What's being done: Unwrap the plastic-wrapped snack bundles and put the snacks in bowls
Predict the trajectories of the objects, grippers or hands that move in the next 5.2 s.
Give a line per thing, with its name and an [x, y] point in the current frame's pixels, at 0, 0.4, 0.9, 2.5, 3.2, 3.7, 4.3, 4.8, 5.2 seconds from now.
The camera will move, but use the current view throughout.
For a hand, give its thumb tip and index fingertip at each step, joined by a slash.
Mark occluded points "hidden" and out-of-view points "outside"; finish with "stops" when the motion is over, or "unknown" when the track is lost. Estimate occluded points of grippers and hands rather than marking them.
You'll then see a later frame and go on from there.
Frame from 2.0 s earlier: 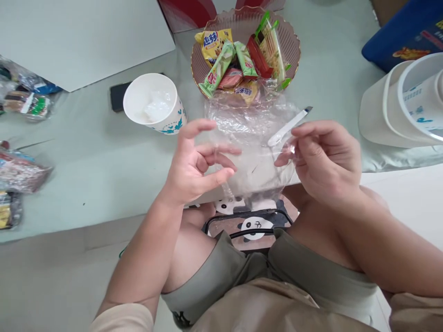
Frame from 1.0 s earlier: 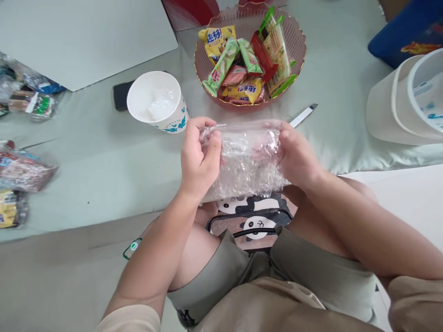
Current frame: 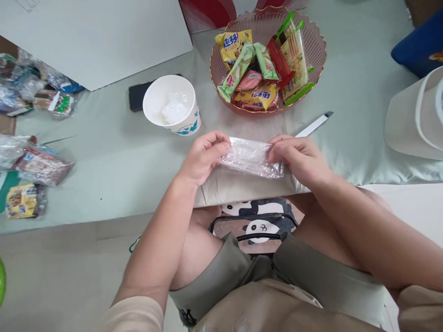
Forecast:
small clear plastic wrap: [251, 157] [247, 163] [255, 160] [177, 122] [175, 116] [172, 111] stops
large clear plastic wrap: [44, 165] [44, 165] [44, 165] [44, 165] [47, 159] [207, 201] [253, 142] [246, 143] [236, 145]
white utility knife: [313, 125] [313, 125] [313, 125] [313, 125] [313, 125] [313, 125] [312, 126] [333, 104] [244, 151]
brown cookie packet: [43, 165] [43, 165] [43, 165] [43, 165] [53, 158] [205, 174] [246, 144] [241, 143] [230, 145]
left hand: [230, 141]/[227, 147] [233, 155]/[236, 137] [251, 166]/[260, 143] [55, 152]/[66, 164] outside/[12, 205] [191, 193]/[196, 186] [248, 156]/[253, 126] [247, 154]/[247, 127] [238, 157]/[229, 122]
right hand: [276, 141]/[270, 161] [253, 178]/[250, 173] [254, 168]/[247, 164] [79, 120]/[94, 121] [47, 173]/[44, 158] [212, 199]/[197, 162] [310, 125]/[310, 119] [315, 136]/[316, 125] [248, 173]/[242, 175]

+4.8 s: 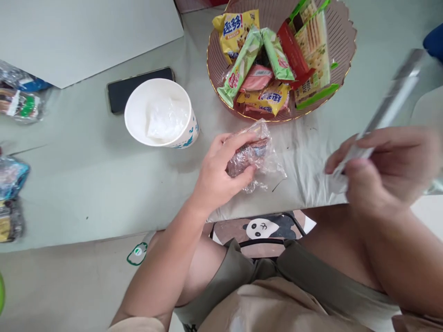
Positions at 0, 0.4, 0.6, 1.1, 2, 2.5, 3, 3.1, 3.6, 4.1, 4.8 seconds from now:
large clear plastic wrap: [255, 157] [243, 161] [233, 153] [225, 142] [252, 159] [256, 159] [255, 163] [258, 161] [244, 161] [255, 168] [266, 182]
white utility knife: [377, 120] [255, 169] [252, 169] [277, 192] [285, 168] [321, 165] [328, 147] stops
brown cookie packet: [248, 156] [235, 161] [225, 153] [222, 142] [246, 159] [252, 158] [257, 165] [263, 163] [272, 166] [274, 171] [280, 181]
left hand: [256, 169]/[256, 138] [246, 176]/[235, 133] [237, 168]/[206, 118] [222, 156]/[201, 125] [253, 171]/[244, 143] [256, 172]/[242, 143] [248, 165]/[245, 167] [239, 158]/[235, 166] [211, 159]/[205, 167] [194, 159]/[184, 154] [226, 185]/[229, 192]
right hand: [346, 157]/[350, 145] [260, 198]/[252, 199] [260, 197]/[253, 201] [286, 211]/[280, 220] [297, 177]/[281, 171] [332, 175]/[325, 170] [297, 166]/[296, 149] [275, 182]/[273, 155] [289, 174]/[288, 175] [328, 164]/[321, 162] [304, 205]/[299, 217]

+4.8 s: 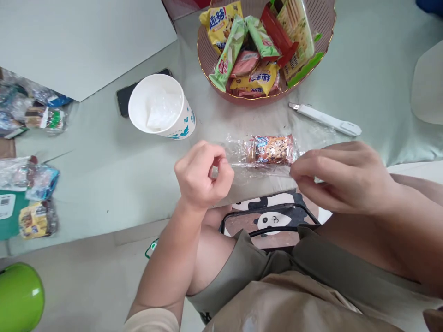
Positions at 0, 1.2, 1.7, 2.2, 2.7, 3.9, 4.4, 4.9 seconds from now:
large clear plastic wrap: [260, 153] [251, 161] [245, 159] [273, 166] [270, 165] [265, 169] [249, 180] [250, 172]
brown cookie packet: [272, 150] [259, 154] [272, 163] [334, 63] outside [260, 16] [261, 22] [261, 22]
pink pastry packet: hidden [249, 163] [257, 164] [301, 60] [253, 76] stops
left hand: [222, 161]/[225, 166] [215, 119]/[214, 133] [205, 126]/[208, 136] [221, 132]/[224, 144] [219, 134]/[222, 144] [224, 136]/[226, 148] [214, 135]/[217, 143] [213, 130]/[217, 140]
right hand: [299, 171]/[295, 182] [271, 176]/[253, 177] [273, 166]/[250, 149] [301, 97]/[312, 10] [292, 25]/outside [264, 26]/[251, 17] [277, 169]/[263, 115] [291, 143]/[283, 149]

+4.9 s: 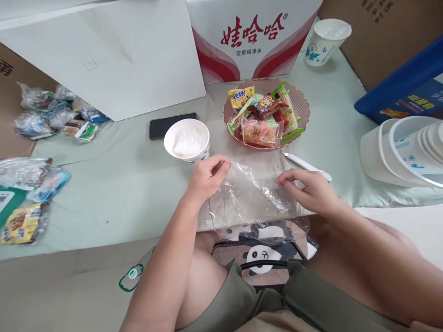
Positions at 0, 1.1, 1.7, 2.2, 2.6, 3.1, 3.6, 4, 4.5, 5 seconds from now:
large clear plastic wrap: [253, 198] [267, 191] [270, 182] [275, 181] [275, 171] [279, 171] [273, 169] [271, 173] [278, 169] [274, 185]
left hand: [230, 162]/[229, 169] [234, 162]/[217, 160] [244, 174]/[234, 155] [239, 170]/[232, 162] [224, 158]/[222, 156] [221, 162]/[219, 160] [216, 146]/[226, 168] [234, 171]/[229, 157] [234, 162]/[223, 156] [243, 167]/[233, 165]
right hand: [285, 179]/[279, 183] [295, 170]/[307, 168] [301, 162]/[309, 166] [319, 152]/[319, 154] [306, 171]/[312, 161] [344, 165]/[338, 170] [320, 156]/[320, 181] [309, 168]/[315, 158] [319, 156]/[325, 146] [304, 177]/[301, 161]

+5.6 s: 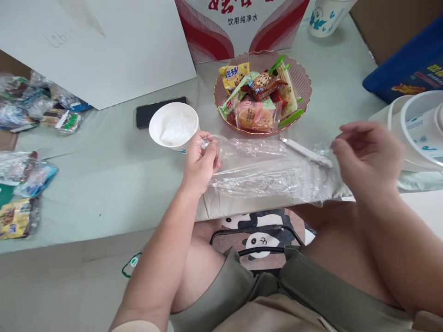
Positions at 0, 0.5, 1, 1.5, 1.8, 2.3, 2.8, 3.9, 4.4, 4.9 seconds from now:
large clear plastic wrap: [267, 168] [273, 206] [271, 168] [269, 184] [268, 183] [269, 165] [265, 157] [186, 147] [180, 135] hidden
left hand: [223, 137]/[213, 142] [239, 151]/[227, 143] [264, 164]/[256, 164] [242, 152]/[247, 166] [258, 177]/[252, 154] [254, 175]/[251, 153] [238, 169]/[243, 169] [167, 142]/[185, 149] [99, 157]/[121, 172] [95, 159]/[111, 170]
right hand: [329, 143]/[337, 133] [263, 202]/[273, 211] [279, 162]/[271, 178] [298, 155]/[286, 169] [272, 170]/[278, 146] [277, 160]/[278, 153] [275, 181]/[274, 147] [189, 163]/[189, 152] [182, 136]/[183, 138] unknown

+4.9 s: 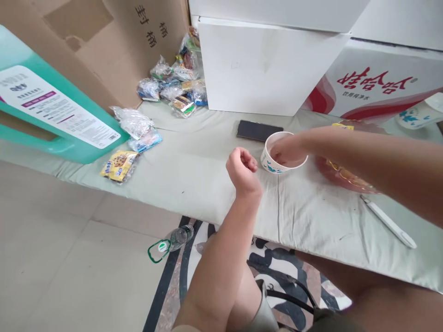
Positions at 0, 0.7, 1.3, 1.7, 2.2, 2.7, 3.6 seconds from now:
wrapped brown and green snack bundle: [183, 106] [179, 106] [183, 131] [179, 136] [172, 144] [164, 153] [164, 153]
wrapped dark blue snack bundle: [199, 94] [199, 94] [199, 94] [197, 100] [184, 132] [179, 132] [158, 134]
loosely wrapped red-brown snack bundle: [134, 122] [134, 122] [134, 122] [134, 122] [134, 122] [129, 126] [127, 137]
wrapped light blue snack bundle: [146, 141] [146, 141] [146, 141] [146, 141] [146, 141] [135, 148] [148, 164]
left hand: [234, 147]/[244, 160] [193, 153]/[199, 159] [195, 156]/[203, 162] [194, 153]/[200, 159] [191, 153]/[199, 159] [168, 165]/[181, 169] [146, 170]/[165, 176]

